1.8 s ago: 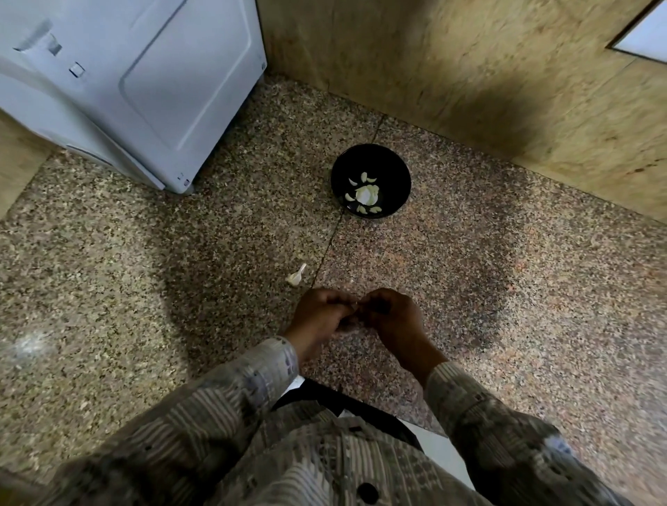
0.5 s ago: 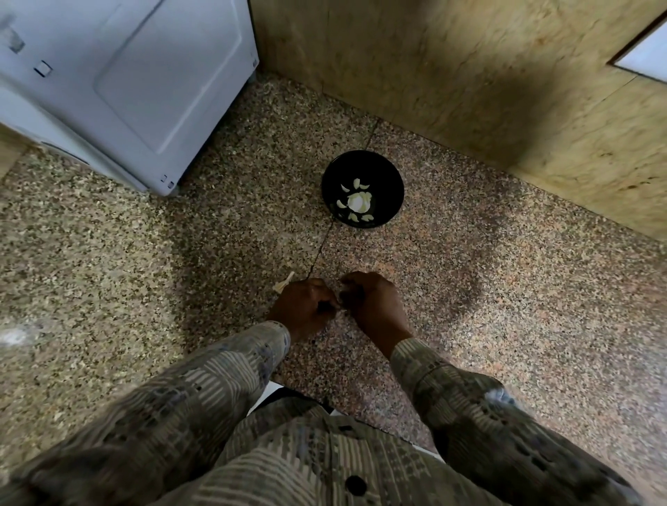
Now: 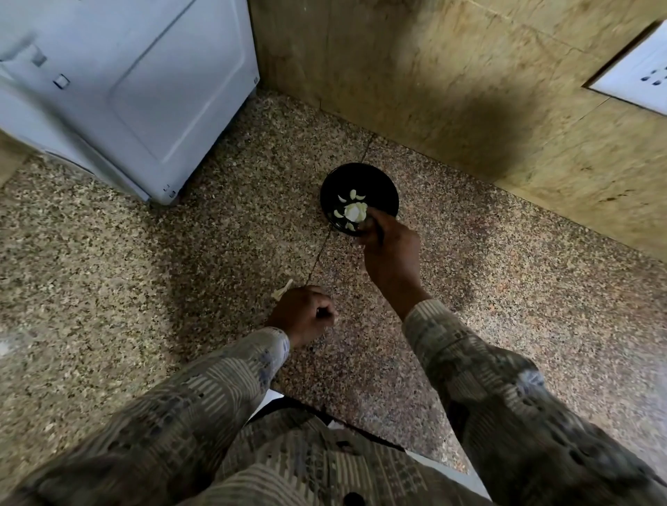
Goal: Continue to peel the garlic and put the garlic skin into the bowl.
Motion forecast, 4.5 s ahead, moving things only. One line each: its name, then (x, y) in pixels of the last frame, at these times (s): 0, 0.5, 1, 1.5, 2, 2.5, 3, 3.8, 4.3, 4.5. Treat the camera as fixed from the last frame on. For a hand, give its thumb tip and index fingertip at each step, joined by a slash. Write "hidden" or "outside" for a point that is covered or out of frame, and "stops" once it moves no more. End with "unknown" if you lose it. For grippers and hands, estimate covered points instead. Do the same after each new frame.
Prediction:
small garlic clove: (339, 313) (339, 319) (341, 314) (391, 313) (476, 364) (542, 402) (587, 472) (618, 500) (579, 459) (486, 374)
papery garlic skin scraps: hidden hidden hidden hidden hidden hidden hidden hidden (624, 483) (574, 432)
left hand: (334, 316)/(331, 316) (332, 321)/(332, 315) (330, 317)/(336, 315) (382, 316)/(392, 317) (461, 370)/(485, 376) (555, 438)/(571, 435) (583, 498)/(593, 478) outside (600, 502)/(622, 501) (503, 405)/(502, 397)
right hand: (374, 231)/(366, 221) (344, 319)/(346, 320) (344, 313)/(351, 317) (405, 322)/(404, 317) (500, 375)/(504, 383) (576, 437)/(561, 420) outside outside (613, 477)/(625, 494) (558, 425)/(574, 432)

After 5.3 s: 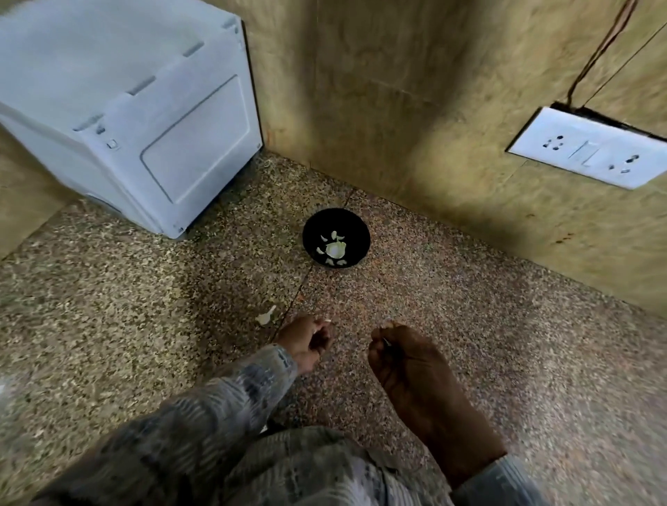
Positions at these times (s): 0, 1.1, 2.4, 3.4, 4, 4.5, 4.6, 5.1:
small garlic clove: (327, 321) (346, 321) (346, 321) (346, 321) (346, 321) (342, 322) (341, 323) (336, 324)
papery garlic skin scraps: (387, 340) hidden hidden hidden (349, 406) stops
left hand: (319, 332)/(328, 330) (297, 348)/(284, 355) (294, 440)/(317, 458) (306, 449)/(329, 463) stops
right hand: (380, 333)/(381, 331) (360, 357)/(356, 359) (288, 408)/(291, 360) (293, 350)/(315, 309) (346, 352)/(343, 331) (336, 347)/(339, 346) (331, 331)/(336, 330) (334, 336)/(334, 332)

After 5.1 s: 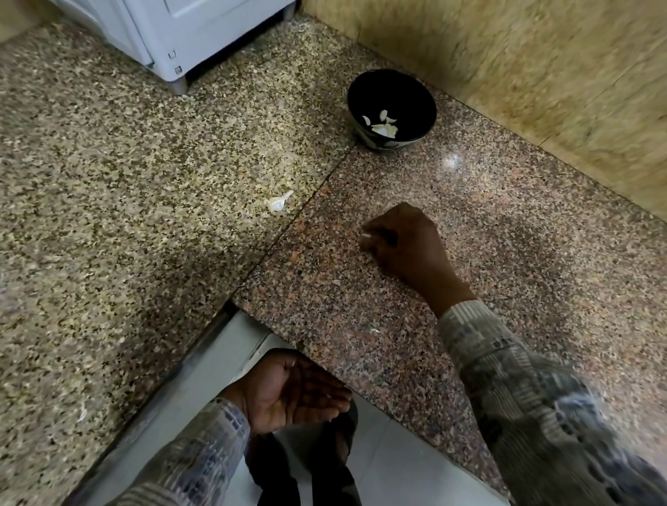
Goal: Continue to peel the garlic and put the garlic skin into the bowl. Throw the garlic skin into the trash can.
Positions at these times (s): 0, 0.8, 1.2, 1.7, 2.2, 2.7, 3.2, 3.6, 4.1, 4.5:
small garlic clove: (366, 236) (361, 223) (361, 223) (361, 223) (361, 223) hidden hidden hidden hidden hidden
papery garlic skin scraps: (374, 331) hidden hidden hidden hidden (288, 370) outside outside hidden hidden
left hand: (315, 370)/(345, 396) (312, 364)/(331, 371) (295, 350)/(320, 369) (283, 345)/(294, 301) (267, 319)/(299, 326) (272, 355)/(299, 362) outside outside outside outside
right hand: (367, 238)/(367, 233) (291, 350)/(319, 297) (284, 304)/(307, 254) (234, 385)/(242, 326) (236, 395)/(227, 336) (322, 308)/(261, 332) (191, 426)/(170, 467) outside outside outside

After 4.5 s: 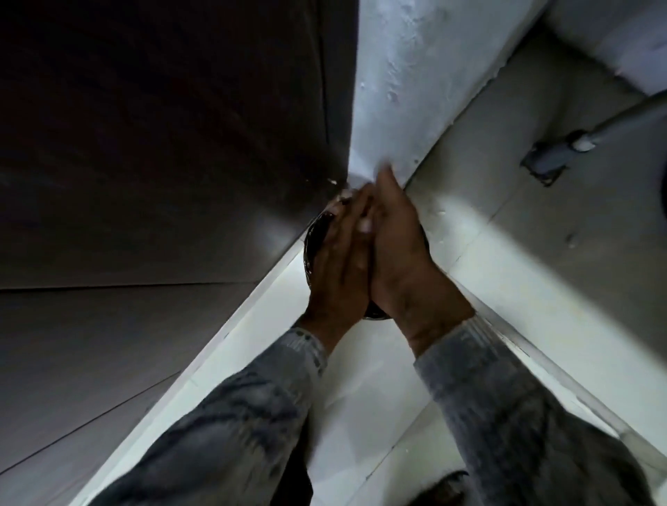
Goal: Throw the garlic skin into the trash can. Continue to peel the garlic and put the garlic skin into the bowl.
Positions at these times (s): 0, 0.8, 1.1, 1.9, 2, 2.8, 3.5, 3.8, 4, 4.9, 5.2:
left hand: (361, 209)/(367, 191) (382, 304)/(379, 168) unknown
right hand: (359, 190)/(348, 195) (417, 307)/(449, 181) unknown

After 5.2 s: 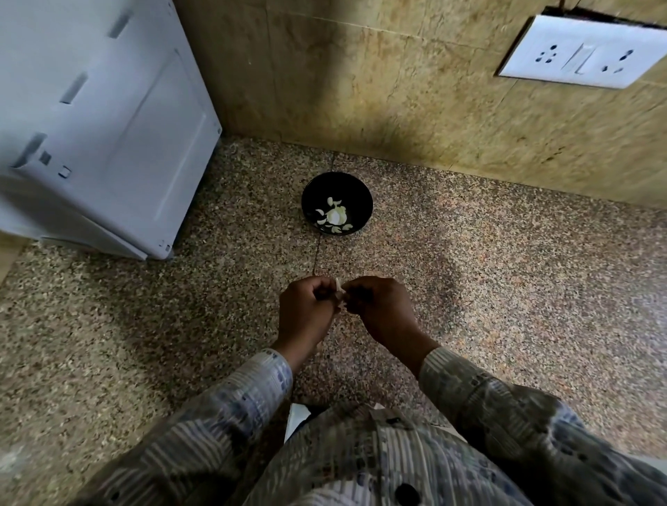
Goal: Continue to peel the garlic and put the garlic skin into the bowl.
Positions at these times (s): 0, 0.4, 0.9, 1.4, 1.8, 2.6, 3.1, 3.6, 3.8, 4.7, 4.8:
garlic bulb remnant with stem: (340, 292) (333, 288) (303, 291) stops
left hand: (341, 294)/(341, 289) (330, 290)/(331, 288) (301, 304)/(307, 293) (330, 311)/(333, 295) (314, 295)/(319, 291) (340, 313)/(341, 312) (351, 315)/(351, 315) (347, 316)/(351, 309) stops
right hand: (348, 298)/(343, 293) (352, 293)/(349, 287) (352, 317)/(347, 308) (365, 320)/(362, 325) (361, 324)/(358, 324) (349, 320)/(348, 311) (355, 317)/(354, 314) (353, 318)/(355, 316) (354, 313)/(357, 323) (358, 314)/(359, 309) (360, 314)/(358, 307)

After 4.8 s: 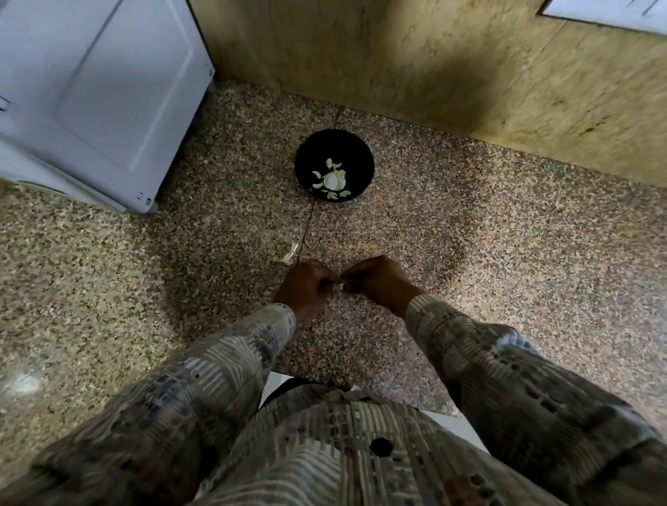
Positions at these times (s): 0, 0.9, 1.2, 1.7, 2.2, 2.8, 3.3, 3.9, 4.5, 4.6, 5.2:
small garlic clove: (339, 285) (330, 280) (324, 278) (323, 285) (326, 297) (330, 296) (331, 294) (375, 297) (438, 319) (444, 326) (415, 312)
left hand: (331, 286)/(335, 286) (308, 275)/(314, 283) (321, 284)/(322, 276) (281, 282)/(281, 277) (326, 299)/(325, 294) (320, 300)/(329, 298) (327, 300)/(329, 294) (365, 305)/(373, 303) (445, 339)/(441, 330) (450, 341)/(447, 332) (407, 315)/(413, 309)
right hand: (346, 288)/(346, 281) (333, 287)/(333, 279) (326, 287)/(327, 276) (331, 293)/(329, 284) (335, 294)/(332, 292) (333, 297)/(335, 294) (336, 297)/(338, 296) (390, 302)/(384, 294) (450, 331)/(440, 319) (457, 337)/(445, 318) (436, 316)/(423, 309)

